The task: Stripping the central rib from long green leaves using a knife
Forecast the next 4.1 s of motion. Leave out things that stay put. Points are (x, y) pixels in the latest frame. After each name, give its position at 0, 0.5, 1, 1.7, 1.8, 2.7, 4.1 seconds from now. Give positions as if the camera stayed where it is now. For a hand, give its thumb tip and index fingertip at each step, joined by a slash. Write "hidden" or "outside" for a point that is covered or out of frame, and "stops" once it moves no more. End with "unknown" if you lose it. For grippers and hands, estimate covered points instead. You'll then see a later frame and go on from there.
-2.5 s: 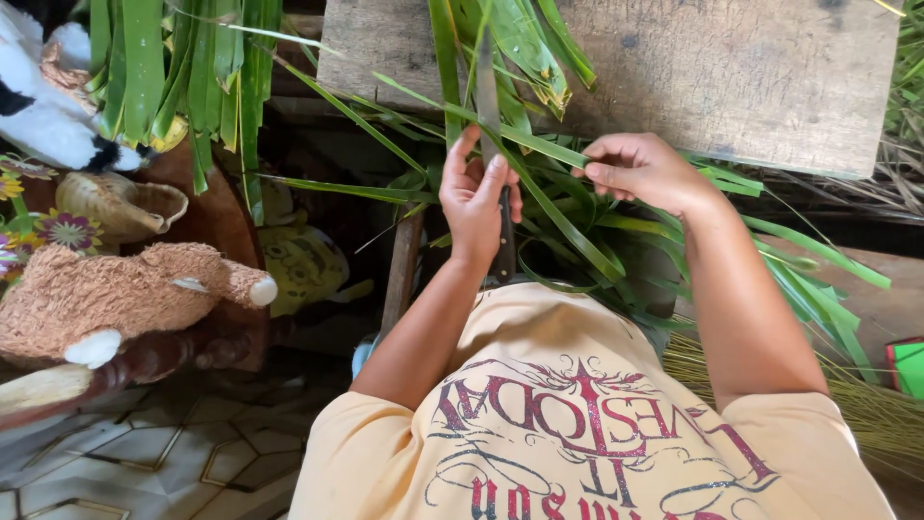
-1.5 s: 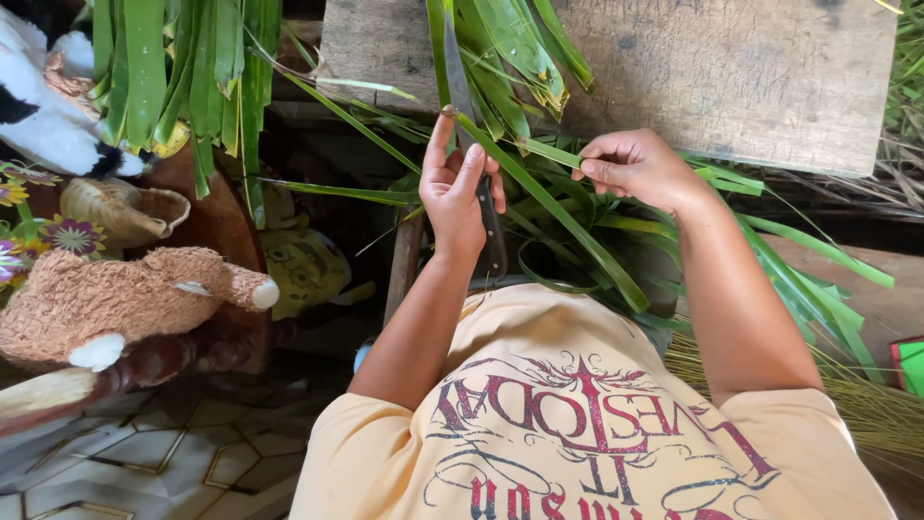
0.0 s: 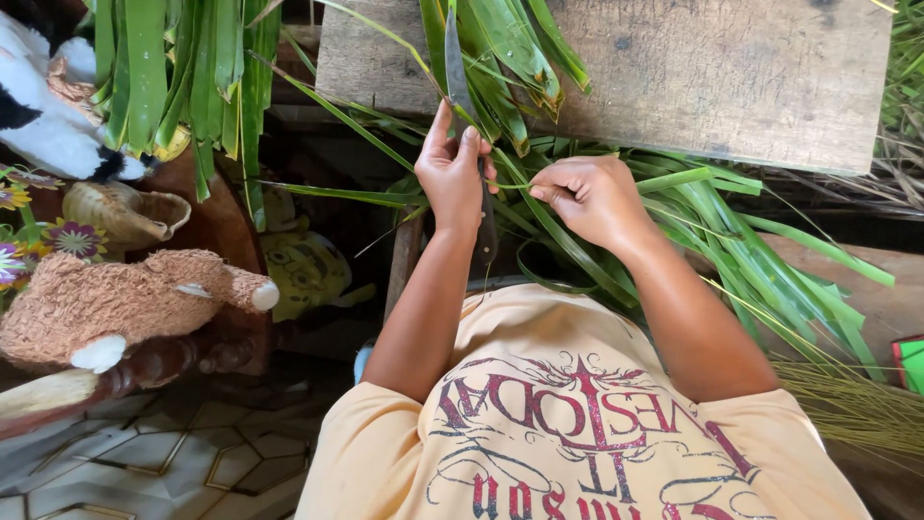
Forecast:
black-handled knife: (468, 133) (441, 128) (415, 136) (496, 150) (447, 137) (541, 193) (471, 148)
long green leaf with thin rib: (508, 186) (501, 163) (492, 151) (514, 138) (501, 139) (565, 162) (523, 159)
left hand: (472, 131)/(445, 102) (443, 131)/(419, 101) (425, 141)/(402, 110) (495, 167)/(489, 125) (449, 144)/(438, 107) (544, 192)/(542, 147) (475, 156)/(457, 122)
right hand: (535, 185)/(530, 191) (544, 174)/(540, 173) (522, 160)/(519, 172) (526, 158)/(526, 112) (543, 173)/(537, 157) (572, 173)/(571, 187) (556, 176)/(548, 170)

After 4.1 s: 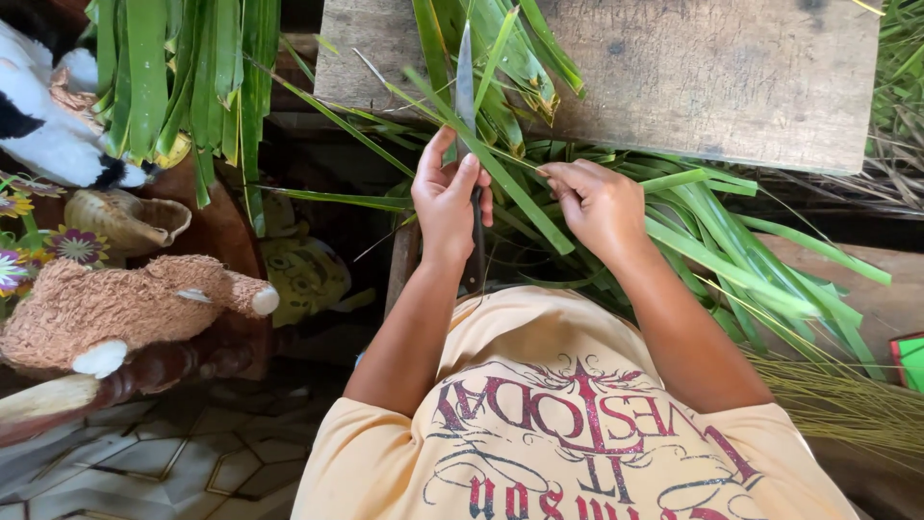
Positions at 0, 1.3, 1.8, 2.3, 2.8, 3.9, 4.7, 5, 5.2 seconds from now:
black-handled knife: (468, 152) (422, 140) (538, 182) (528, 170) (548, 204) (548, 197) (480, 153) (540, 175) (510, 155)
long green leaf with thin rib: (520, 162) (542, 153) (554, 170) (543, 180) (555, 181) (544, 163) (500, 158) (527, 165) (508, 156)
left hand: (472, 159)/(454, 126) (427, 145)/(402, 113) (540, 188)/(535, 150) (529, 182)/(526, 150) (551, 203)/(553, 174) (553, 200)/(547, 168) (481, 160)/(486, 145) (538, 185)/(540, 160) (506, 169)/(511, 152)
right hand: (552, 178)/(544, 172) (572, 170)/(565, 164) (555, 175)/(554, 174) (551, 192)/(548, 189) (566, 191)/(559, 193) (566, 184)/(569, 190) (560, 197)/(557, 194) (553, 184)/(549, 187) (560, 193)/(548, 196)

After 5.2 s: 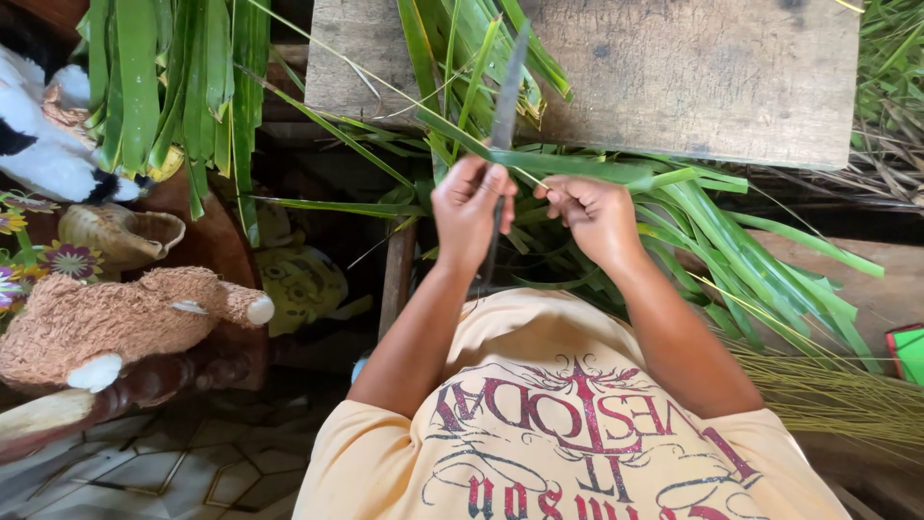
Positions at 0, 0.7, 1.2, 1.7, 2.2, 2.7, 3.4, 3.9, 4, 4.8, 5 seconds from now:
black-handled knife: (500, 156) (465, 126) (528, 164) (542, 169) (558, 187) (498, 142) (538, 172) (485, 144) (470, 139) (463, 136) (557, 187)
long green leaf with thin rib: (498, 157) (506, 167) (635, 138) (645, 190) (592, 181) (571, 190) (576, 166) (564, 169) (565, 174) (590, 161) (584, 160)
left hand: (496, 171)/(501, 153) (468, 148)/(461, 121) (515, 189)/(524, 155) (541, 183)/(540, 146) (557, 197)/(556, 158) (498, 157)/(461, 109) (541, 182)/(528, 138) (487, 155)/(486, 131) (473, 144)/(445, 112) (459, 145)/(434, 105) (551, 197)/(542, 145)
right hand: (551, 194)/(538, 196) (572, 210)/(562, 212) (619, 159)/(615, 161) (590, 179)/(578, 176) (569, 173)/(559, 181) (574, 193)/(565, 202) (576, 170)/(572, 166) (566, 170)/(559, 171) (570, 175)/(563, 174) (592, 165)/(585, 169) (580, 167)/(573, 172)

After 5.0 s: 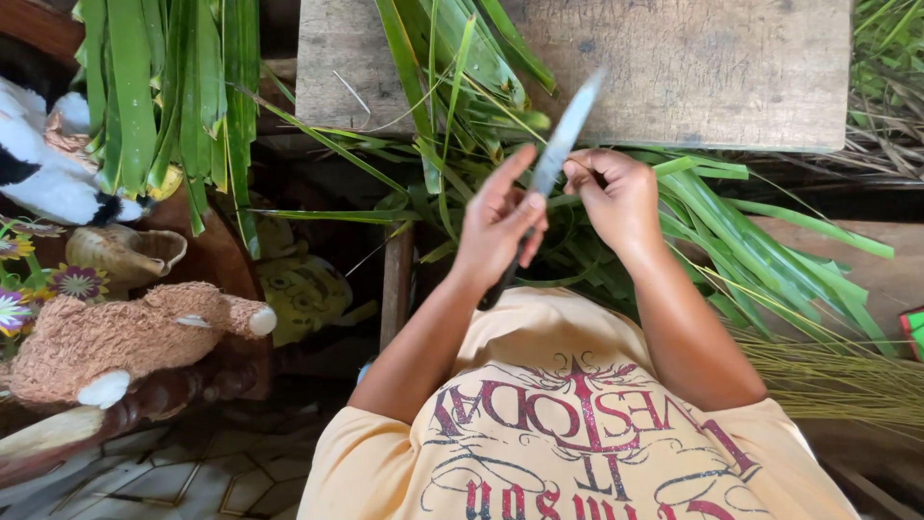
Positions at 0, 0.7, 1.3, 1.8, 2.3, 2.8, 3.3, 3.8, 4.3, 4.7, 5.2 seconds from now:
black-handled knife: (541, 188) (543, 193) (430, 130) (528, 171) (456, 146) (485, 159) (510, 169) (507, 166) (419, 159) (491, 157) (527, 177)
long green leaf with thin rib: (569, 159) (565, 176) (556, 189) (558, 173) (563, 178) (563, 178) (561, 175) (556, 182) (583, 179) stops
left hand: (536, 198)/(524, 147) (545, 199)/(539, 159) (439, 147)/(415, 114) (523, 181)/(521, 153) (460, 156)/(448, 126) (488, 165)/(477, 134) (511, 181)/(504, 150) (509, 176)/(503, 147) (419, 157)/(380, 134) (494, 166)/(485, 134) (530, 180)/(524, 154)
right hand: (566, 166)/(558, 171) (559, 178)/(555, 185) (565, 193)/(558, 194) (565, 176)/(555, 180) (574, 184)/(565, 183) (573, 184)/(564, 184) (569, 181)/(561, 181) (565, 187)/(558, 186) (595, 186)/(588, 183) (595, 192)/(590, 191) (593, 185)/(582, 188)

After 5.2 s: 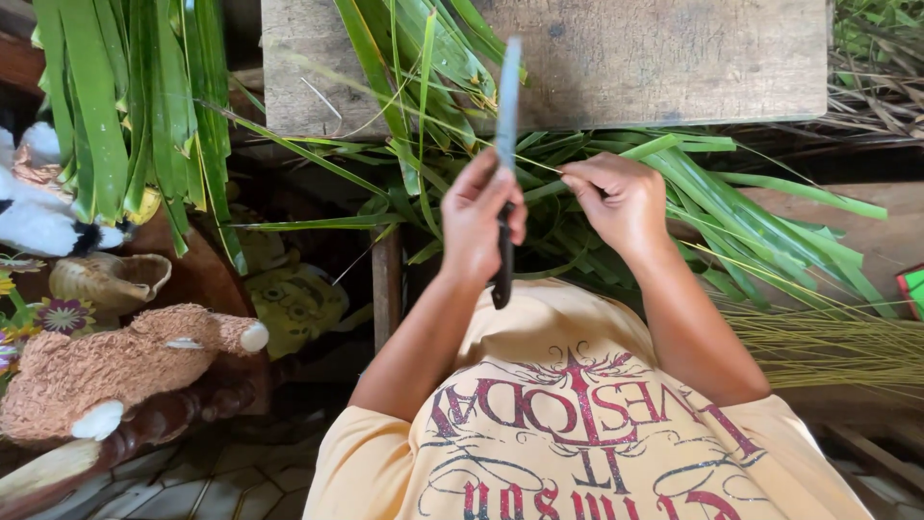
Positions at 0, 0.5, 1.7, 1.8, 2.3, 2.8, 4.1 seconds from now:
black-handled knife: (504, 170) (529, 181) (589, 189) (610, 204) (666, 255) (630, 230) (478, 171)
long green leaf with thin rib: (560, 172) (591, 188) (898, 260) (896, 272) (891, 302) (867, 291) hidden
left hand: (507, 174)/(499, 147) (533, 187)/(523, 161) (590, 194)/(594, 163) (612, 212)/(614, 183) (677, 263)/(683, 235) (641, 235)/(647, 207) (486, 176)/(481, 160)
right hand: (570, 173)/(560, 177) (553, 173)/(546, 170) (656, 213)/(653, 214) (680, 227)/(673, 229) (751, 293)/(730, 290) (686, 248)/(682, 228) (537, 83)/(522, 85)

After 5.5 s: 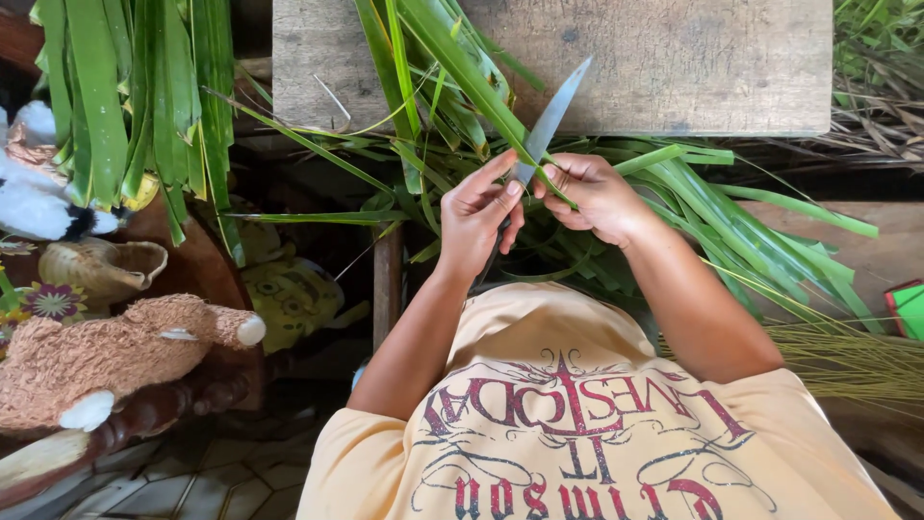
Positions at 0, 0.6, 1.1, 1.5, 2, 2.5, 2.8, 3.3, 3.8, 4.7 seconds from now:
black-handled knife: (521, 173) (451, 130) (495, 159) (411, 127) (501, 160) (459, 151) (455, 148) (476, 157) (496, 169) (514, 187)
long folded green leaf: (469, 79) (429, 93) (427, 96) (398, 114) (447, 116) (443, 130) (472, 140) (490, 151) (482, 115) (500, 140)
left hand: (515, 189)/(515, 154) (450, 147)/(438, 115) (495, 174)/(483, 147) (415, 149)/(403, 127) (501, 172)/(494, 152) (466, 162)/(458, 149) (458, 156)/(450, 143) (477, 164)/(469, 150) (497, 174)/(479, 134) (518, 181)/(506, 144)
right hand: (547, 168)/(540, 194) (535, 187)/(529, 213) (521, 166)/(517, 170) (554, 176)/(549, 182) (505, 164)/(505, 169) (544, 169)/(533, 162) (539, 161)/(534, 166) (510, 162)/(514, 169) (526, 149)/(522, 150) (536, 154)/(552, 168)

